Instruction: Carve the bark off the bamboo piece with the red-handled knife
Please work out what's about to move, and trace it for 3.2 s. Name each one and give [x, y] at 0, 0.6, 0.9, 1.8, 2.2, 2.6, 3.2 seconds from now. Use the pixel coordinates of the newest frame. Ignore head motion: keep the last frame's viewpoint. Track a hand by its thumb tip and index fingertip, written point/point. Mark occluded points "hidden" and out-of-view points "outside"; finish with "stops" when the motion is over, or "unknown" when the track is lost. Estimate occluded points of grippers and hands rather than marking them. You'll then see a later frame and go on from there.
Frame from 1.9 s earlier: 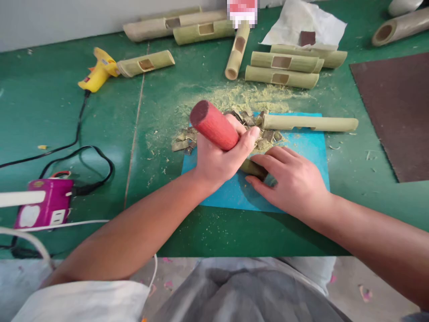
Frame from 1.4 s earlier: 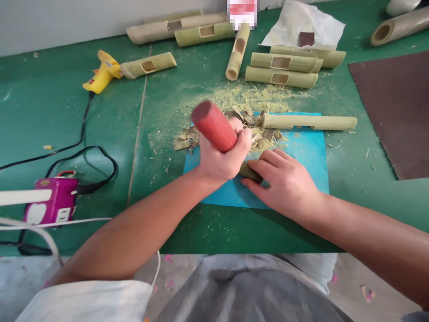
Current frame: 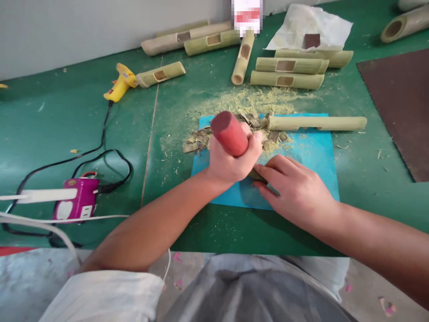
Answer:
red-handled carving knife: [233, 140] [220, 130] [221, 131] [224, 133] [232, 138] [223, 129] [228, 135]
left hand: [265, 134]/[246, 155] [256, 119]/[245, 147] [257, 120]/[245, 147] [258, 126]/[247, 146] [261, 132]/[248, 153] [257, 122]/[242, 151] [263, 128]/[250, 150]

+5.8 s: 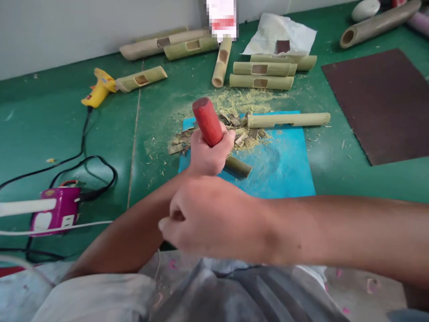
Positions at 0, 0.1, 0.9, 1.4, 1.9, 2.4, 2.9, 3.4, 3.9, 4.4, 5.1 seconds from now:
red-handled carving knife: [210, 127] [213, 127] [204, 126] [200, 129] [212, 135] [194, 120] [197, 125] [210, 139] [209, 146] [206, 161] [181, 158]
dark green bamboo piece with bark: [233, 165] [233, 165] [233, 165] [233, 163] [236, 165] [234, 162] [235, 157] [243, 156] [242, 156] [242, 158] [231, 160]
left hand: [238, 132]/[225, 151] [236, 131]/[225, 149] [236, 121]/[225, 146] [231, 119]/[225, 144] [238, 130]/[227, 151] [233, 107]/[226, 142] [237, 118]/[231, 144] [237, 146]/[235, 151] [234, 152]/[235, 155] [232, 160]/[236, 164] [217, 152]/[219, 158]
right hand: [174, 219]/[191, 221] [179, 217]/[193, 225] [241, 171]/[250, 163] [242, 172]/[248, 169] [241, 173]/[246, 172] [245, 169]/[249, 168] [259, 158]/[250, 152] [262, 158]/[252, 153] [252, 163]/[250, 153] [242, 163]/[241, 156] [243, 163]/[241, 158]

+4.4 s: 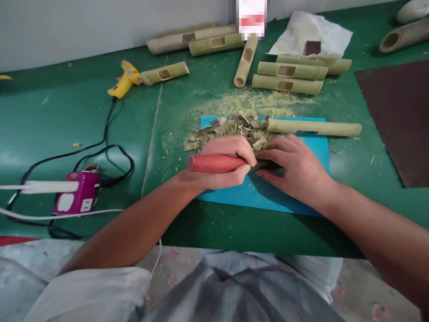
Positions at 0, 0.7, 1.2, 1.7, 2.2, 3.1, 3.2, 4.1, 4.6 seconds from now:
red-handled carving knife: [223, 164] [199, 159] [222, 166] [222, 166] [222, 164] [207, 165] [206, 158] [223, 163] [203, 161]
dark green bamboo piece with bark: [259, 165] [248, 166] [258, 166] [259, 165] [258, 165] [252, 165] [252, 164] [261, 164] [250, 165]
left hand: [249, 166]/[254, 170] [237, 157]/[237, 163] [252, 170]/[253, 167] [252, 168]/[254, 167] [253, 168]/[254, 166] [244, 159]/[239, 167] [243, 158]/[243, 162] [256, 163]/[253, 169] [239, 155]/[235, 164]

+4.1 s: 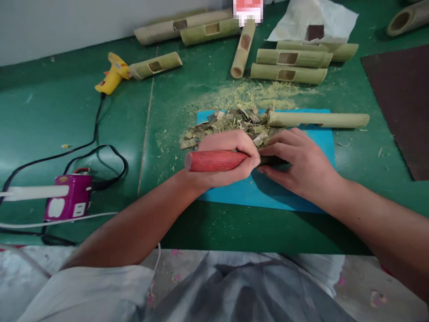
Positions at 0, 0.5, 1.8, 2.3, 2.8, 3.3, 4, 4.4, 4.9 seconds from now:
red-handled carving knife: [223, 161] [201, 160] [214, 156] [223, 159] [206, 167] [223, 162] [206, 164] [201, 159] [203, 153]
dark green bamboo piece with bark: [263, 160] [252, 161] [257, 161] [263, 160] [253, 161] [263, 160] [253, 161] stops
left hand: [259, 160]/[255, 166] [240, 152]/[236, 161] [251, 153]/[249, 160] [258, 157]/[255, 166] [247, 159]/[240, 169] [263, 169]/[257, 163] [244, 156]/[237, 165] [237, 152]/[238, 160] [240, 148]/[242, 158]

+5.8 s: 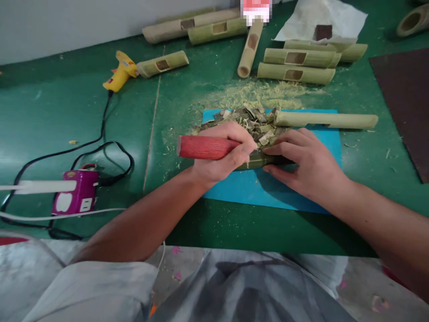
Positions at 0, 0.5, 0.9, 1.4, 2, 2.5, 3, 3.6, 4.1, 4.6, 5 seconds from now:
left hand: [254, 147]/[252, 152] [252, 147]/[247, 158] [245, 144]/[245, 155] [245, 145]/[244, 156] [251, 146]/[250, 156] [253, 148]/[251, 158] [256, 148]/[248, 161] [248, 149]/[248, 157] [252, 148]/[243, 162] [244, 146]/[243, 157] [247, 141]/[246, 154]

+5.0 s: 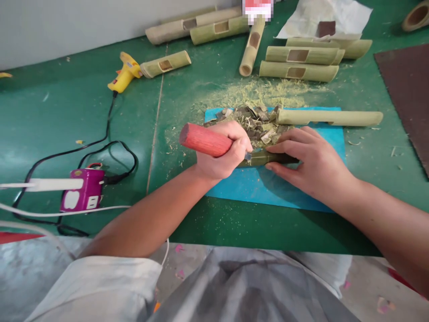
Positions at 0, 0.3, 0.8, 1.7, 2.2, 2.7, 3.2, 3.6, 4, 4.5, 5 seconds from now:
red-handled carving knife: [214, 144] [214, 147] [219, 142] [231, 138] [230, 140] [224, 143] [223, 132] [228, 143] [231, 134] [217, 120] [208, 112]
dark green bamboo piece with bark: [259, 158] [259, 158] [259, 158] [260, 159] [258, 166] [255, 163] stops
left hand: [249, 138]/[248, 152] [250, 144]/[247, 156] [258, 136]/[248, 150] [256, 140]/[254, 146] [261, 136]/[247, 149] [260, 148]/[239, 159] [255, 130]/[244, 146] [267, 142]/[252, 146] [265, 128]/[246, 149] [250, 112]/[240, 142] [247, 116]/[242, 118]
right hand: [269, 162]/[266, 156] [269, 162]/[263, 157] [269, 163]/[264, 151] [270, 162]/[266, 155] [259, 170]/[263, 169] [256, 173]/[261, 174] [256, 173]/[262, 171] [256, 172]/[261, 173] [254, 174]/[260, 174] [255, 173]/[260, 171] [266, 168]/[261, 162]

